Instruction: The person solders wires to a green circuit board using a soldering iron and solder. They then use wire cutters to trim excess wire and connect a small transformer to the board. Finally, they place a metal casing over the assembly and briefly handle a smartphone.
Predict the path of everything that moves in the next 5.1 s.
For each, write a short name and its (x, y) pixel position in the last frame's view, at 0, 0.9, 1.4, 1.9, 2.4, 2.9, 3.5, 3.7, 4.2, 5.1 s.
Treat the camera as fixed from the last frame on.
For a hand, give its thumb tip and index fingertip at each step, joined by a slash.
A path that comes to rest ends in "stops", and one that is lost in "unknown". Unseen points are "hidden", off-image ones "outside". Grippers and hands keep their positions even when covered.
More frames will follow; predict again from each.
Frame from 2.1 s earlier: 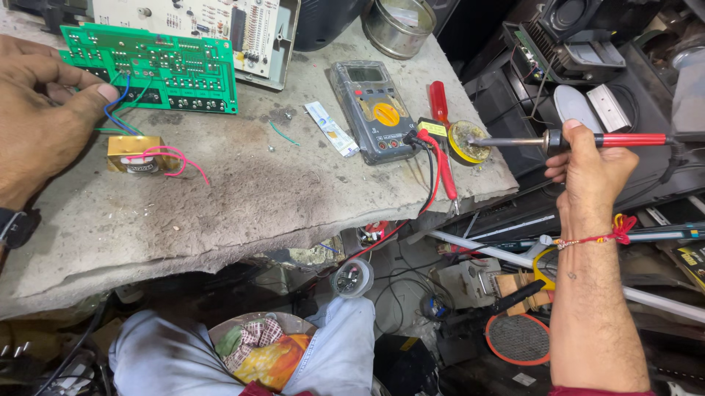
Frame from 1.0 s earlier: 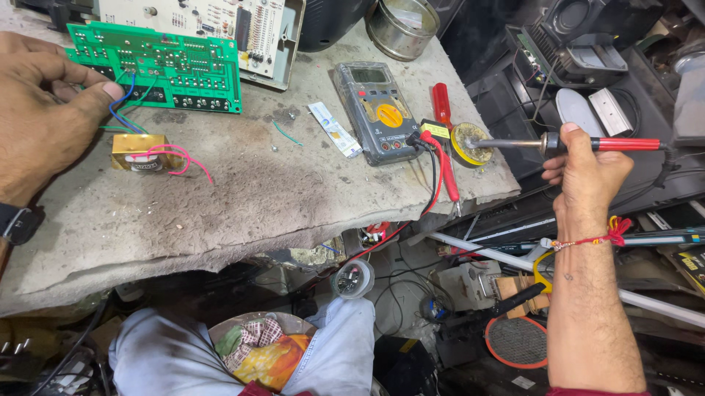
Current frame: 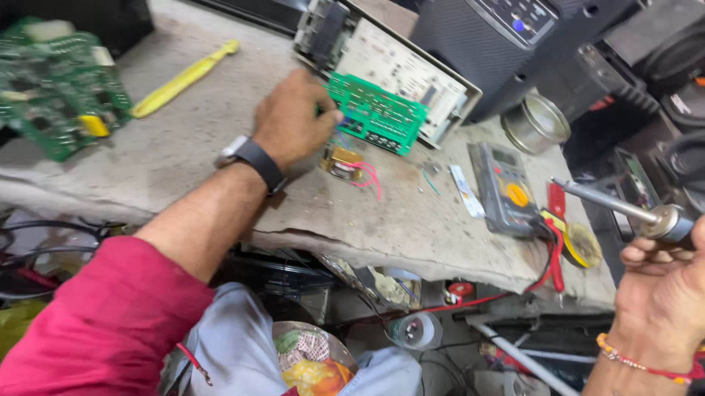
red and black soldering iron: (674, 224) (476, 161) (475, 158) (471, 165) (477, 166) (475, 168) (483, 168) (481, 168) (485, 169) (474, 170)
left hand: (333, 121)/(323, 120) (383, 129)/(372, 127) (387, 127)/(377, 125) (389, 130)/(379, 128) (389, 131)/(381, 129) (391, 132)/(382, 129) (390, 130)/(381, 128) (391, 130)/(380, 129) (396, 128)/(369, 95) (394, 134)/(377, 103)
right hand: outside/(674, 232) (459, 164)/(478, 151) (459, 162)/(478, 148) (454, 171)/(473, 154) (461, 172)/(480, 157) (460, 174)/(479, 157) (469, 173)/(488, 159) (467, 174)/(486, 160) (471, 175)/(488, 160) (459, 174)/(477, 161)

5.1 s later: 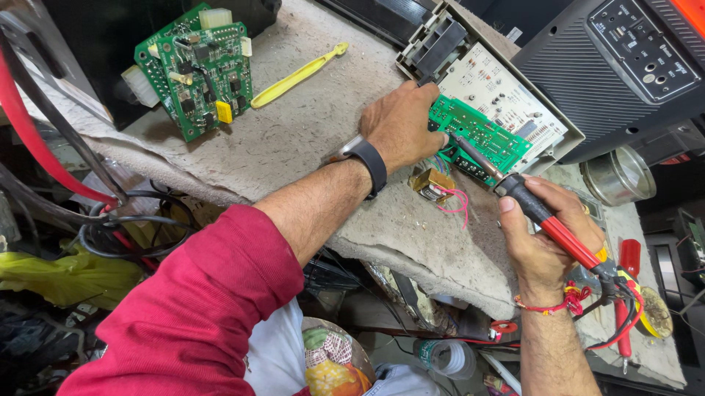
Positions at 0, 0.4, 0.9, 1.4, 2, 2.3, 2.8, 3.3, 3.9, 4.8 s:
red and black soldering iron: (523, 197) (527, 199) (528, 199) (524, 199) (522, 201) (540, 199) (560, 201) (578, 207) (620, 196) outside
left hand: (441, 142)/(431, 106) (438, 139)/(428, 109) (438, 138)/(430, 110) (438, 137)/(431, 108) (436, 137)/(430, 111) (434, 136)/(429, 112) (435, 137)/(430, 112) (437, 137)/(427, 110) (442, 171)/(453, 149) (528, 228)/(534, 218)
right hand: (505, 198)/(529, 188) (509, 199)/(533, 189) (509, 200)/(533, 192) (507, 200)/(531, 190) (507, 203)/(526, 194) (523, 203)/(545, 190) (542, 206)/(564, 192) (565, 209)/(590, 195) (603, 195)/(629, 184) outside

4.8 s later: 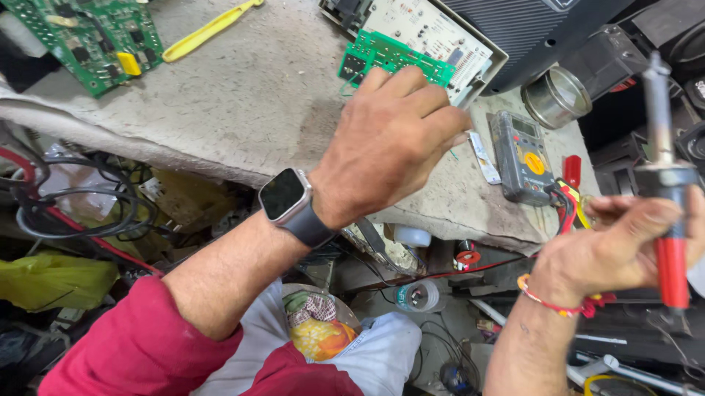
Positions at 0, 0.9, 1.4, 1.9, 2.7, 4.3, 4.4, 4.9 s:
red and black soldering iron: (665, 198) outside (584, 308) (559, 285) (554, 294) stops
short green wire piece: (453, 153) hidden hidden hidden (382, 329) hidden hidden hidden
left hand: (451, 142)/(454, 131) (477, 126)/(479, 123) (508, 264)/(503, 256) (402, 336)/(422, 320) (367, 335)/(374, 329) (293, 348)/(294, 343) (292, 349)/(295, 342) (304, 348)/(305, 342)
right hand: (657, 206)/(649, 204) outside/(660, 392) (605, 309)/(585, 309) (570, 277)/(556, 278) (388, 327)/(388, 326) (418, 168)/(423, 172) (422, 167)/(426, 172) (433, 159)/(437, 162)

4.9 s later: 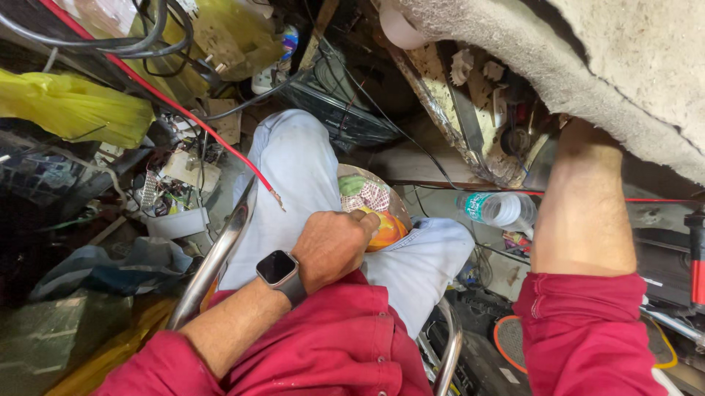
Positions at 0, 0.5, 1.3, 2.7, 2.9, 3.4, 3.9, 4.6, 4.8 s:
red and yellow wire cutters: hidden hidden hidden (486, 186) (459, 191) (443, 208) (466, 233) stops
short green wire piece: hidden hidden hidden (455, 185) (439, 187) (450, 186) (465, 184) (469, 199) (467, 200)
left hand: (364, 235)/(364, 229) (368, 249)/(373, 240) (373, 249)/(376, 241) (452, 186)/(449, 188) (434, 197)/(430, 199) (448, 198)/(445, 205) (457, 193)/(462, 191) (465, 203)/(463, 201) (460, 204)/(458, 200)
right hand: (591, 17)/(589, 24) (597, 13)/(596, 17) (645, 42)/(635, 32) (518, 208)/(502, 192) (457, 210)/(468, 183) (419, 246)/(440, 177) (450, 282)/(448, 210) (449, 275)/(465, 209) (445, 272)/(456, 215)

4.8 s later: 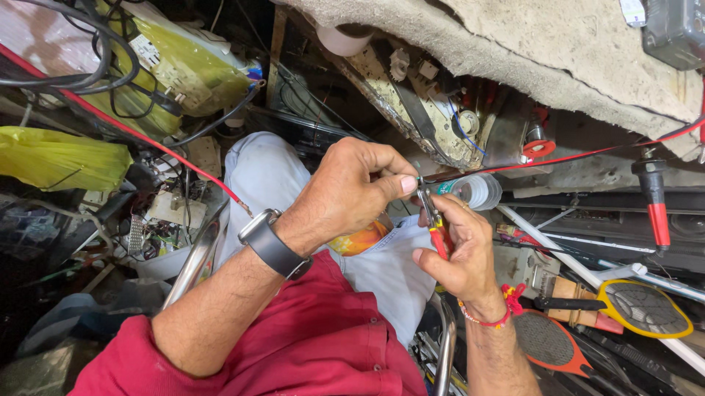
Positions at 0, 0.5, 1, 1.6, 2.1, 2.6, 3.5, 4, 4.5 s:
red and yellow wire cutters: (432, 215) (458, 203) (431, 200) (425, 210) (424, 211) (458, 235) outside outside outside
short green wire piece: (419, 179) (418, 173) (410, 157) (414, 166) (390, 168) (363, 171) (391, 155) (413, 158) (575, 145)
left hand: (412, 184)/(411, 182) (411, 170)/(415, 168) (402, 161)/(411, 159) (410, 170)/(408, 162) (403, 178)/(397, 181) (371, 145)/(385, 145) (386, 162)/(388, 158) (407, 165)/(408, 158) (562, 155)/(567, 138)
right hand: (416, 256)/(416, 199) (463, 236)/(434, 194) (420, 221)/(434, 167) (408, 234)/(431, 180) (409, 244)/(423, 212) (461, 274)/(447, 239) outside outside outside

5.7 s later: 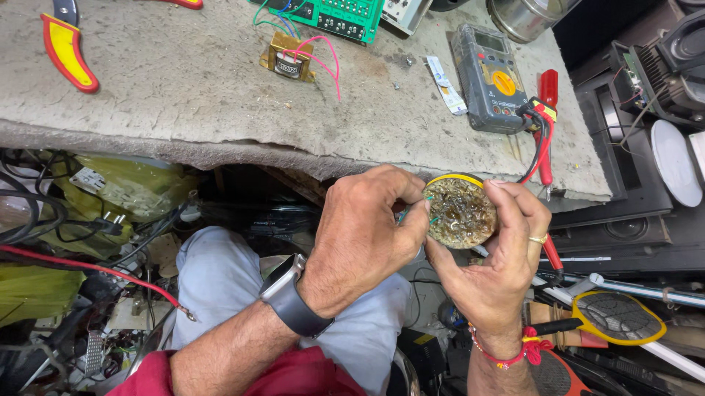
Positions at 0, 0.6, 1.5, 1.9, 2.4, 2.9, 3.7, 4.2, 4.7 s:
red and black soldering iron: (548, 244) (548, 244) (548, 244) (548, 244) (537, 220) (511, 178) outside outside outside
round yellow flux tin: (459, 211) (465, 206) (568, 135) stops
short green wire piece: (433, 219) (438, 216) outside hidden hidden hidden hidden hidden hidden
left hand: (422, 204)/(418, 198) (424, 202)/(418, 195) outside outside (295, 5)/(285, 6) (296, 7)/(284, 9) (312, 11)/(297, 12) (310, 14)/(295, 17) (306, 13)/(296, 17)
right hand: (423, 235)/(489, 182) (437, 229)/(508, 184) unknown

